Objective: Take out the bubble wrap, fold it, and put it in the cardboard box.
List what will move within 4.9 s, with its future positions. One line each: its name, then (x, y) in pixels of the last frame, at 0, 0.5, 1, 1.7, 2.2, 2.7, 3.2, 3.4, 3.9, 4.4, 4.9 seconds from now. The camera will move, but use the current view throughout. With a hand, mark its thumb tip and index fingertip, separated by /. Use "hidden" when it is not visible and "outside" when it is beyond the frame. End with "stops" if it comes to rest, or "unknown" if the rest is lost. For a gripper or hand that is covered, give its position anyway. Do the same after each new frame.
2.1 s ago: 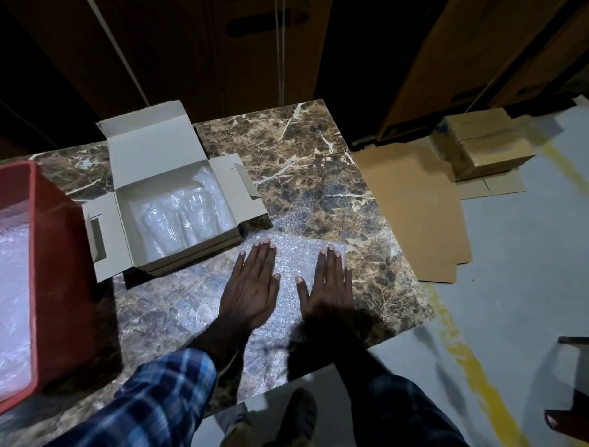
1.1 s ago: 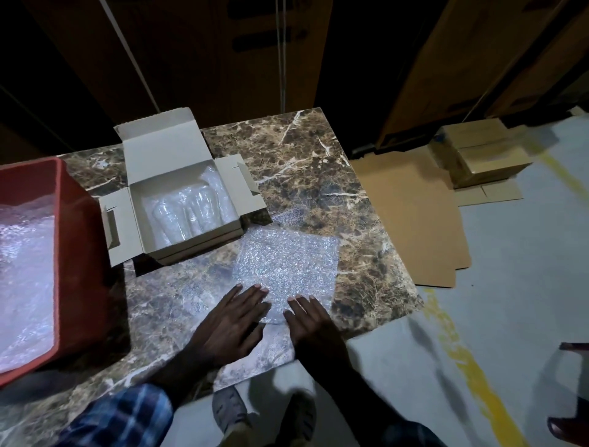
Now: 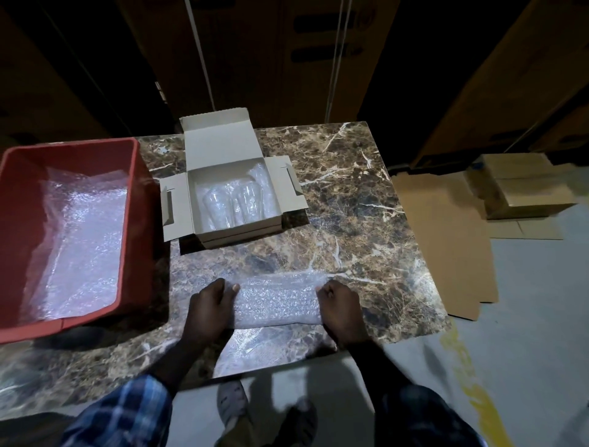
clear bubble wrap sheet: (276, 301) (276, 297) (274, 298) (282, 299) (277, 292) (277, 291) (273, 289) (272, 290) (276, 289) stops
left hand: (235, 285)/(221, 304) (239, 283)/(228, 285) (263, 307)/(265, 281) (268, 328)/(260, 292) (252, 312)/(256, 306) (242, 293)/(232, 314) (237, 286)/(239, 287) (253, 299)/(255, 290) (267, 302)/(269, 296) (253, 285)/(255, 294) (242, 287)/(240, 291)
right hand: (320, 288)/(327, 303) (320, 279)/(325, 279) (286, 303)/(282, 282) (292, 317)/(311, 284) (299, 302)/(301, 302) (311, 278)/(316, 287) (312, 283)/(308, 268) (284, 305)/(278, 283) (294, 299)/(289, 289) (303, 278)/(310, 289) (313, 280)/(314, 277)

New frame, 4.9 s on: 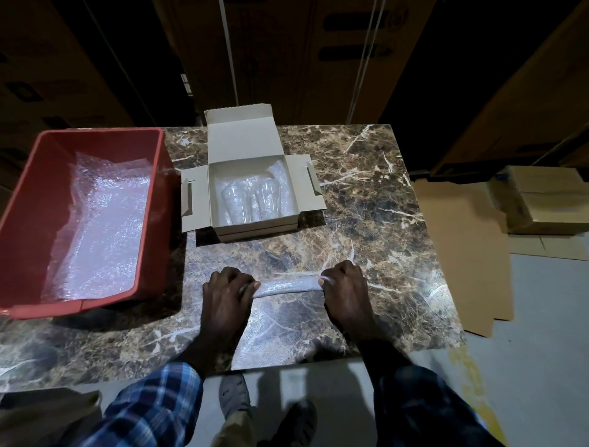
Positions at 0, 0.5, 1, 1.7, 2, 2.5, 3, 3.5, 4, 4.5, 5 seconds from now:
clear bubble wrap sheet: (288, 285) (290, 289) (290, 305) (237, 198) (225, 196) (222, 188) (224, 198) (225, 195) (227, 198) (225, 204) (227, 211)
left hand: (255, 283)/(252, 287) (246, 293)/(250, 285) (248, 304)/(250, 301) (198, 145)/(211, 145) (207, 150)/(217, 152) (212, 146)/(217, 139) (214, 158)/(220, 152) (215, 173)/(218, 163) (219, 173)/(216, 174) (215, 170)/(214, 171) (217, 180)/(214, 179)
right hand: (325, 282)/(327, 279) (333, 288)/(330, 281) (334, 312)/(323, 298) (251, 234)/(251, 224) (221, 224)/(226, 219) (224, 215)/(222, 200) (221, 214)/(229, 206) (224, 209)/(218, 186) (223, 216)/(222, 204) (222, 222)/(230, 230) (226, 221)/(232, 217)

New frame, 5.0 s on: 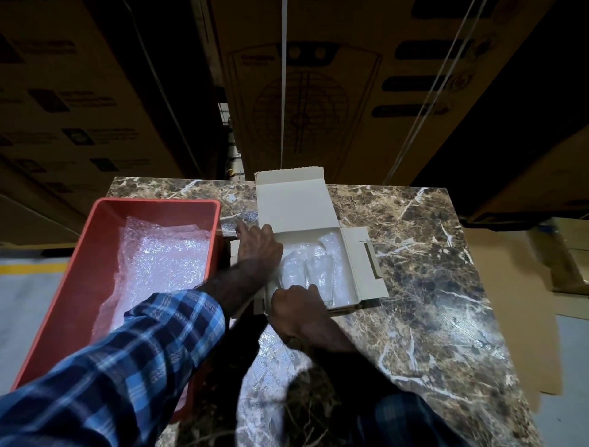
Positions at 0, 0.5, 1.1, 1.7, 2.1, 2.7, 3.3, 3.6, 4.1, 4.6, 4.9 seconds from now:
clear bubble wrap sheet: (158, 276) (158, 276) (158, 276) (158, 276) (158, 276) (54, 366) (30, 355) (3, 370) outside (48, 332) (233, 264)
left hand: (268, 252)/(264, 249) (269, 257)/(268, 253) (257, 257)/(266, 240) (145, 344)/(136, 319) (127, 336)/(112, 327) (135, 351)/(121, 324) (106, 302)/(115, 307) (93, 292)/(87, 297) (98, 298)/(93, 287) (33, 251)/(23, 238) (143, 229)/(112, 230)
right hand: (279, 307)/(283, 298) (281, 319)/(275, 319) (321, 303)/(305, 288) (256, 343)/(247, 340) (184, 378)/(170, 361) (152, 370)/(158, 354) (127, 350)/(146, 331) (152, 331)/(146, 329) (113, 305)/(122, 285) (206, 259)/(183, 247) (359, 245)/(343, 222)

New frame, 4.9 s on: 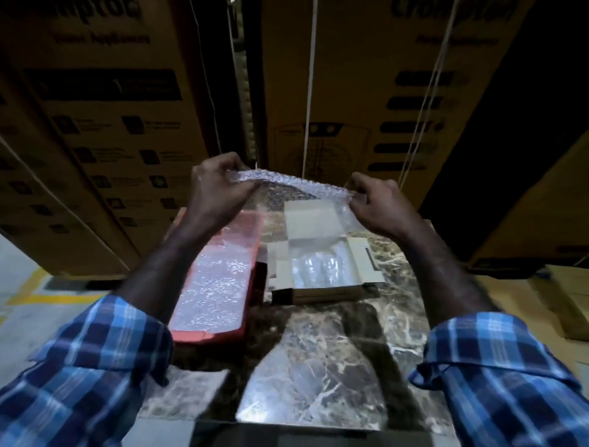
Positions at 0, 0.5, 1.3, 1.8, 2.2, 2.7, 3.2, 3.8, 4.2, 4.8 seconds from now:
clear bubble wrap sheet: (296, 195) (417, 269) (386, 356) (366, 348) (355, 347) (349, 351) (350, 352) (342, 354) (343, 355) (342, 346)
left hand: (258, 180)/(249, 178) (427, 290)/(438, 280) (356, 387)/(369, 380) (312, 359)/(312, 367) (298, 332)/(301, 342) (296, 337)/(290, 342) (297, 337)/(286, 343) (335, 359)/(329, 337) (307, 357)/(286, 331) (319, 386)/(316, 359)
right hand: (354, 197)/(346, 189) (433, 283)/(418, 252) (443, 393)/(419, 374) (434, 364)/(437, 369) (412, 341)/(414, 349) (409, 342)/(411, 344) (411, 338)/(418, 352) (343, 361)/(343, 340) (394, 352)/(409, 331) (366, 360)/(360, 356)

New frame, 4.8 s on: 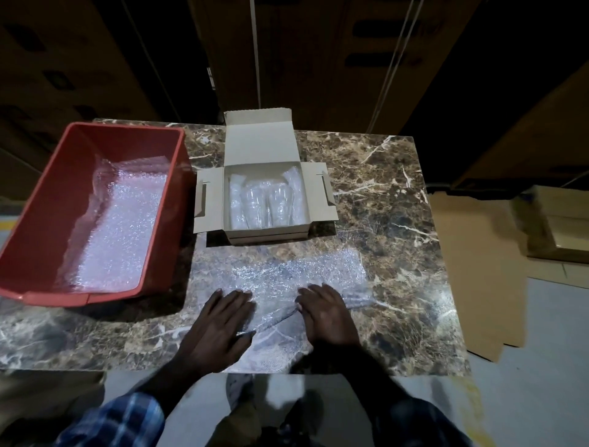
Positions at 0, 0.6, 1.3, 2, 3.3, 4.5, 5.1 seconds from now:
clear bubble wrap sheet: (283, 290) (309, 289) (311, 313) (315, 323) (322, 292) (323, 293) (323, 298)
left hand: (251, 333)/(251, 305) (257, 314)/(271, 301) (295, 314)/(315, 300) (336, 283)/(346, 258) (304, 293)/(307, 278) (308, 331)/(312, 312) (301, 293)/(293, 304)
right hand: (305, 305)/(299, 301) (313, 336)/(292, 310) (341, 357)/(315, 332) (340, 365)/(333, 349) (344, 290)/(354, 269) (336, 324)/(336, 319) (343, 306)/(351, 315)

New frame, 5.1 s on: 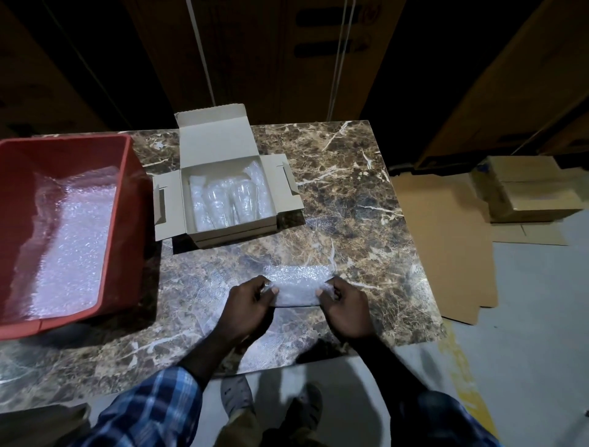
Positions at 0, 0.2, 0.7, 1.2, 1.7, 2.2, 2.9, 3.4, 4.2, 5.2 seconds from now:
clear bubble wrap sheet: (298, 287) (300, 284) (299, 282) (297, 287) (298, 281) (299, 280) (273, 253) (234, 185) (228, 192) (227, 195)
left hand: (275, 286)/(269, 298) (275, 274)/(267, 288) (275, 272)/(269, 270) (289, 298)/(275, 275) (281, 275)/(277, 283) (280, 271)/(280, 268) (247, 251)/(260, 228) (220, 176)/(229, 165) (221, 188)/(232, 174) (229, 188)/(221, 180)
right hand: (319, 292)/(327, 299) (323, 280)/(336, 292) (321, 273)/(336, 262) (306, 302)/(314, 282) (311, 282)/(318, 285) (316, 281)/(318, 278) (290, 266)/(281, 243) (245, 199)/(244, 186) (232, 207)/(233, 187) (231, 204)/(232, 199)

